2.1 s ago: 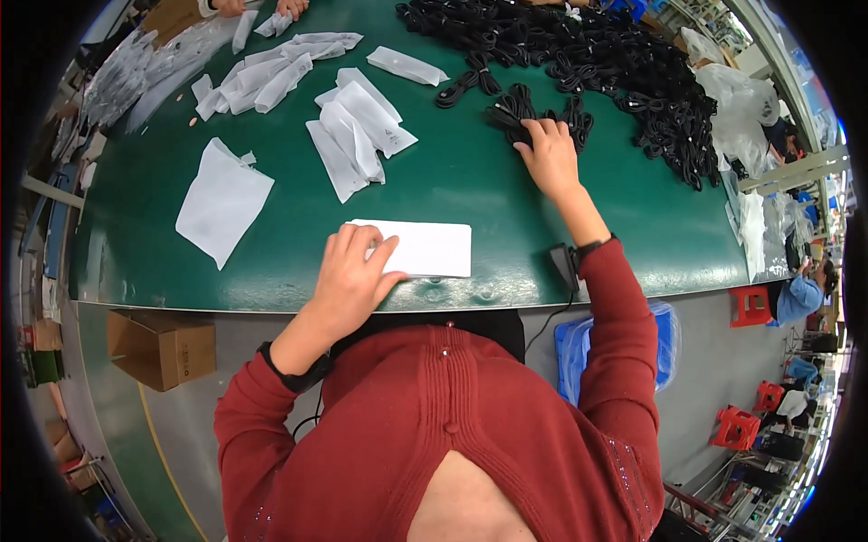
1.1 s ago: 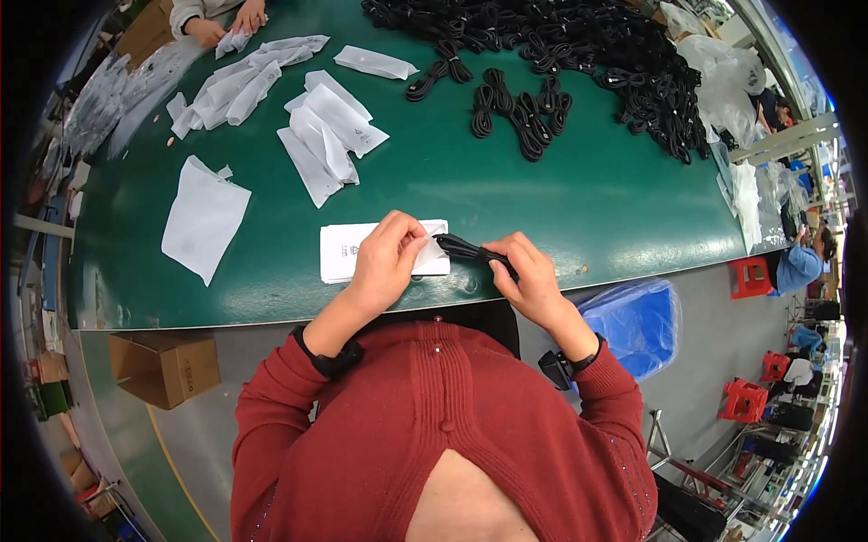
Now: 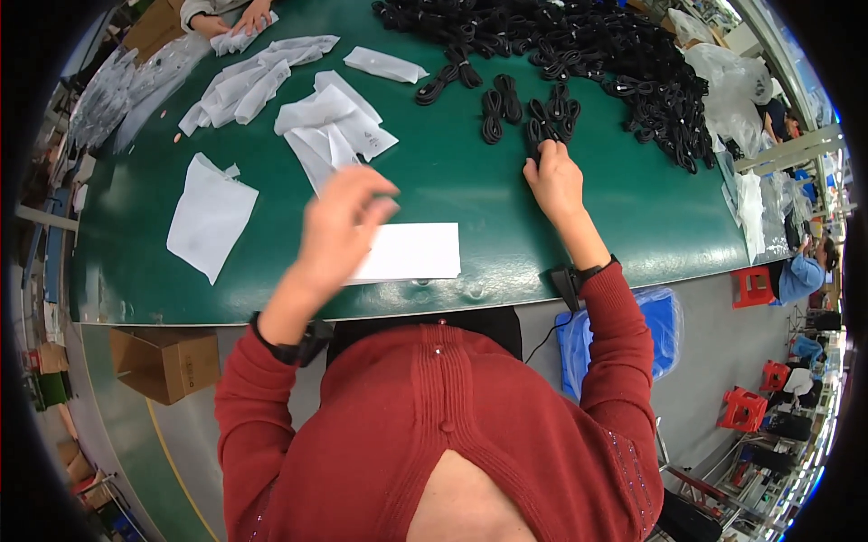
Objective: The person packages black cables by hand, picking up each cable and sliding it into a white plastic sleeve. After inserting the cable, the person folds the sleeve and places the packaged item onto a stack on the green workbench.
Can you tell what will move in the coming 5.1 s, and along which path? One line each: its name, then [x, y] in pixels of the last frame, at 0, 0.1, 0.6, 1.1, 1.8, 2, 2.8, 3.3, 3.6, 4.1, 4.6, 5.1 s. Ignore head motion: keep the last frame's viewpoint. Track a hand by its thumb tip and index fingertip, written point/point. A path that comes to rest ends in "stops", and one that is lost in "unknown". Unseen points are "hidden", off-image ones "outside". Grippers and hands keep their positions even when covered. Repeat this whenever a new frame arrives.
coiled black cable: [536, 140] [523, 158] [496, 250] [487, 276] hidden hidden hidden hidden hidden hidden hidden hidden
pile of white sleeved cables: [339, 135] [339, 135] [339, 135] [339, 135] [339, 135] [339, 135] [301, 72] [289, 66] stops
white plastic sleeve: [397, 252] [397, 252] [389, 254] [395, 240] [351, 126] [322, 127] hidden hidden hidden hidden hidden hidden
left hand: [383, 204]/[381, 189] [420, 248]/[420, 235] [436, 251]/[431, 246] [437, 260]/[437, 257] [326, 101]/[340, 99] [295, 99]/[298, 92] [346, 116]/[359, 92] [272, 95]/[259, 80] [248, 116]/[231, 122] [237, 105]/[231, 106] [212, 52]/[207, 51] [244, 23]/[237, 22]
right hand: [528, 160]/[539, 149] [526, 170]/[534, 161] [519, 267]/[517, 253] [505, 274]/[496, 269] [471, 130]/[473, 105] [475, 132]/[485, 107] [492, 146]/[502, 120] stops

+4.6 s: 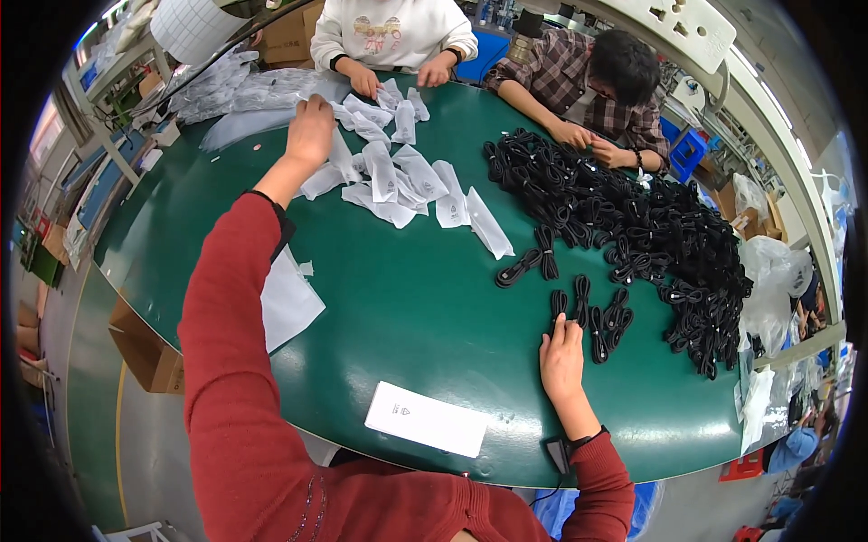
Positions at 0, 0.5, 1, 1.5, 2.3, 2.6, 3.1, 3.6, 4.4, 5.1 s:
bunch of black cables: [545, 182] [545, 182] [545, 182] [545, 182] [545, 182] [544, 189] [559, 260] [569, 263] [548, 297] [547, 282]
left hand: [329, 122]/[325, 118] [370, 115]/[364, 109] [378, 121]/[376, 115] [468, 215]/[479, 180] [506, 156]/[497, 133] [539, 162]/[528, 144] [552, 248]/[556, 227] [577, 172]/[567, 144] [559, 245]/[556, 217] [446, 420]/[456, 402]

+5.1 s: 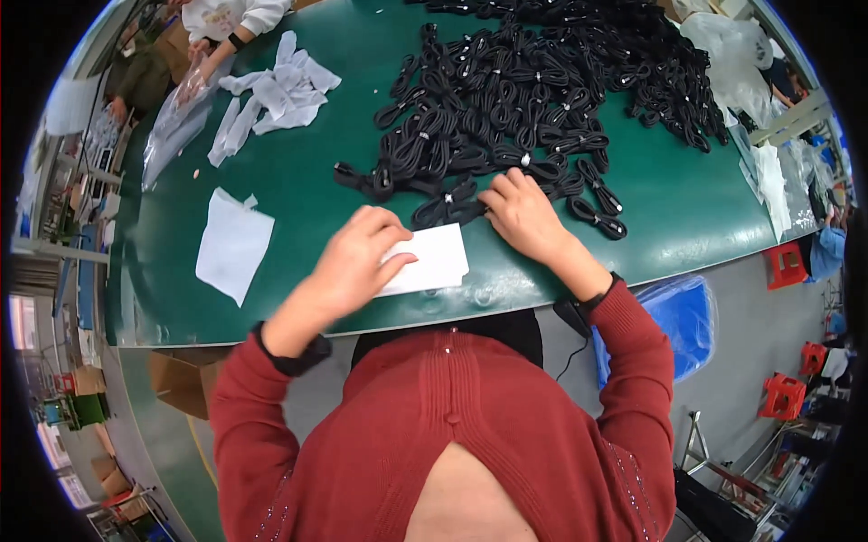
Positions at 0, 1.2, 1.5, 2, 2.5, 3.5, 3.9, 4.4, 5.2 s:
coiled black cable: hidden [439, 200] [439, 200] [443, 203] [496, 232] [482, 281] [461, 272] hidden hidden
coiled black cable: [597, 217] [597, 217] [597, 217] [597, 217] [597, 217] [597, 217] [597, 217] [579, 189] [496, 248]
white plastic sleeve: [414, 260] [400, 237] [390, 234] [305, 154] [288, 158] stops
white plastic sleeve: hidden hidden hidden [402, 261] [394, 262] [397, 246] [424, 257] [333, 156] [320, 156]
left hand: [409, 260]/[409, 236] [439, 260]/[439, 256] [430, 251]/[426, 245] [279, 145]/[277, 135] [446, 254]/[442, 250] [435, 260]/[433, 256] [426, 260]/[426, 251] [282, 133]/[287, 122] [439, 256]/[436, 252]
right hand: [492, 216]/[483, 198] [491, 270]/[486, 250] [461, 263]/[462, 241] [471, 198]/[460, 179] [512, 251]/[514, 235] [497, 279]/[489, 291] [464, 283]/[465, 264] [573, 205]/[580, 193] [500, 258]/[496, 235]

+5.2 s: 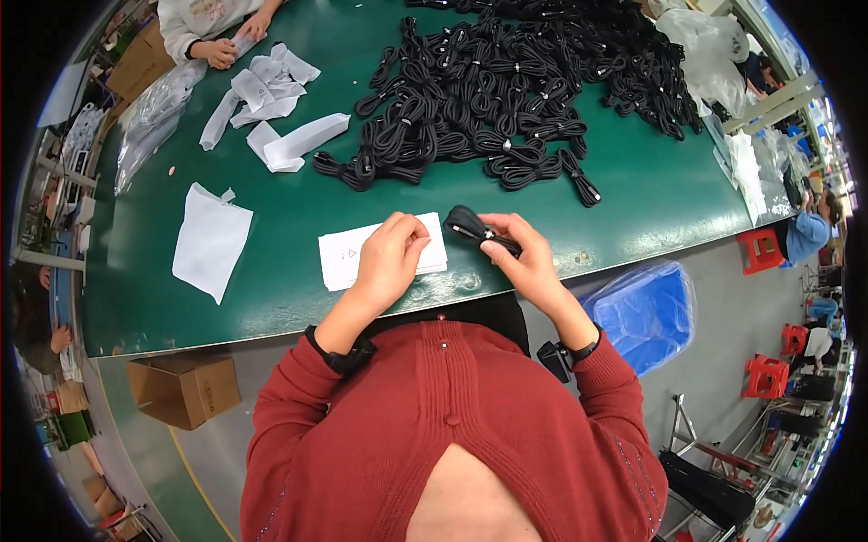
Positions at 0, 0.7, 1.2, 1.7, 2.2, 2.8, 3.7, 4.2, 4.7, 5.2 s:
coiled black cable: [481, 233] [465, 251] hidden hidden hidden hidden hidden hidden hidden hidden
coiled black cable: [529, 175] [529, 175] [525, 176] [538, 205] [461, 247] [448, 229] hidden hidden hidden hidden
coiled black cable: hidden hidden hidden [506, 158] [506, 158] [506, 158] [519, 184] [466, 245] [470, 254] hidden
white plastic sleeve: [380, 251] [377, 248] [285, 146] [249, 180] stops
white plastic sleeve: hidden hidden [383, 250] [380, 251] [380, 250] [385, 243] [305, 132] stops
white plastic sleeve: hidden hidden hidden hidden hidden hidden [379, 251] [379, 251] [379, 224] [399, 227]
left hand: [425, 243]/[421, 238] [423, 237]/[420, 233] [274, 136]/[272, 126] [428, 241]/[423, 235] [421, 241]/[416, 237] [418, 229]/[409, 225] [418, 240]/[414, 229] [420, 239]/[415, 234] [433, 249]/[430, 244] [372, 197]/[379, 190]
right hand: [487, 241]/[481, 219] [453, 260]/[448, 236] [533, 180]/[537, 167] [534, 212]/[542, 196] [481, 249]/[472, 237] [449, 242]/[452, 219] [517, 192]/[523, 169] [492, 263]/[477, 236] [460, 262]/[455, 234] [442, 229]/[450, 184]

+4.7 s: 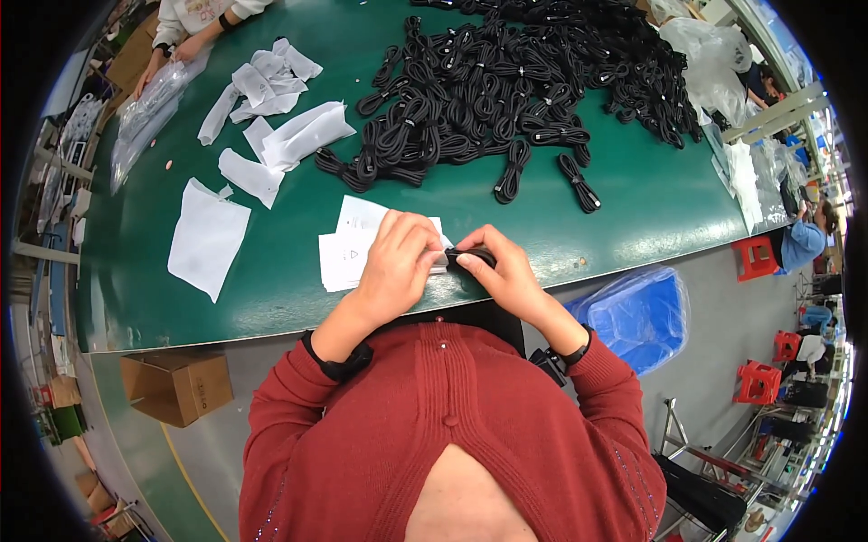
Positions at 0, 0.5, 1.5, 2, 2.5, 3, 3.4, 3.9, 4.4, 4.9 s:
coiled black cable: [511, 171] [511, 171] [473, 257] [448, 244] hidden hidden hidden hidden hidden hidden
coiled black cable: [579, 183] [579, 183] [579, 183] [579, 183] [579, 183] [535, 194] [466, 244] [449, 245] hidden hidden
coiled black cable: hidden hidden hidden hidden hidden hidden [338, 169] [338, 169] [342, 162] [401, 146]
white plastic sleeve: [380, 226] [400, 230] [280, 168] [280, 168] [280, 168] hidden hidden hidden hidden hidden
white plastic sleeve: hidden hidden [379, 253] [364, 243] [379, 213] [279, 155] [279, 155] [279, 155] hidden hidden
white plastic sleeve: hidden hidden hidden hidden [384, 252] [384, 252] [377, 252] [377, 250] [272, 139] [280, 143]
left hand: [434, 253]/[431, 248] [374, 200]/[381, 192] [420, 243]/[416, 239] [407, 235]/[403, 231] [352, 193]/[357, 190] [421, 244]/[419, 234] [422, 244]/[416, 240] [417, 241]/[413, 238] [256, 131]/[253, 125] [430, 252]/[426, 241]
right hand: [460, 266]/[456, 238] [444, 233]/[454, 189] [505, 268]/[498, 252] [464, 262]/[449, 246] [464, 215]/[472, 189] [549, 207]/[548, 196] [490, 249]/[482, 233] [449, 251]/[439, 225] [363, 189]/[353, 176] [427, 163]/[411, 146]

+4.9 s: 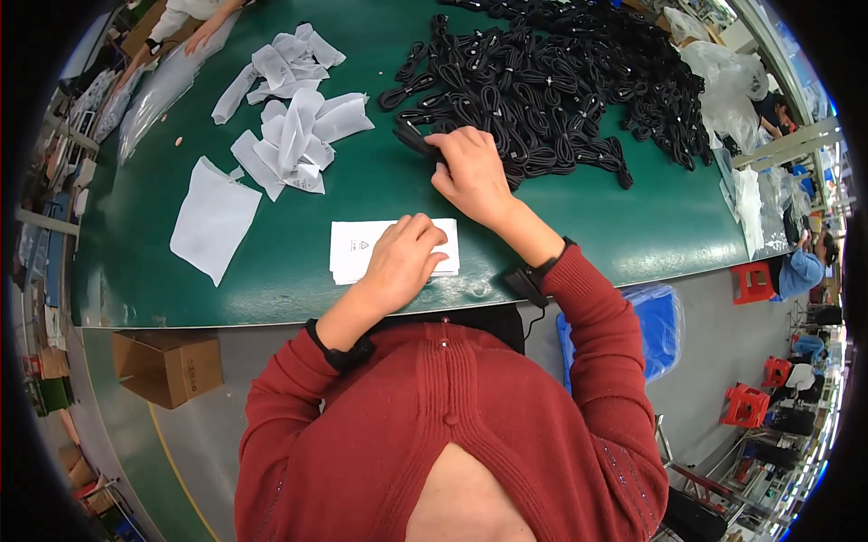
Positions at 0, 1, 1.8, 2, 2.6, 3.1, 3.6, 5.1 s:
coiled black cable: [422, 144] [479, 261] hidden hidden hidden hidden hidden hidden
coiled black cable: [418, 138] [436, 204] [456, 190] [461, 196] [492, 211] [477, 253] [475, 254] hidden
white plastic sleeve: [391, 251] [397, 225] [313, 142] [313, 142] [313, 142] [313, 142] [313, 142] hidden
white plastic sleeve: hidden hidden [412, 240] [408, 237] [396, 244] [395, 242] [391, 237] [349, 143]
left hand: [441, 252]/[438, 241] [439, 251]/[437, 246] [418, 222]/[415, 199] [444, 251]/[442, 230] [449, 245]/[446, 234] [431, 234]/[427, 231] [433, 244]/[432, 240] [306, 108]/[324, 99]
right hand: [445, 163]/[432, 144] [476, 264]/[468, 244] [476, 212]/[475, 193] [484, 217]/[484, 200] [515, 232]/[511, 221] [514, 268]/[507, 252] [492, 264]/[493, 255] [479, 206]/[489, 178]

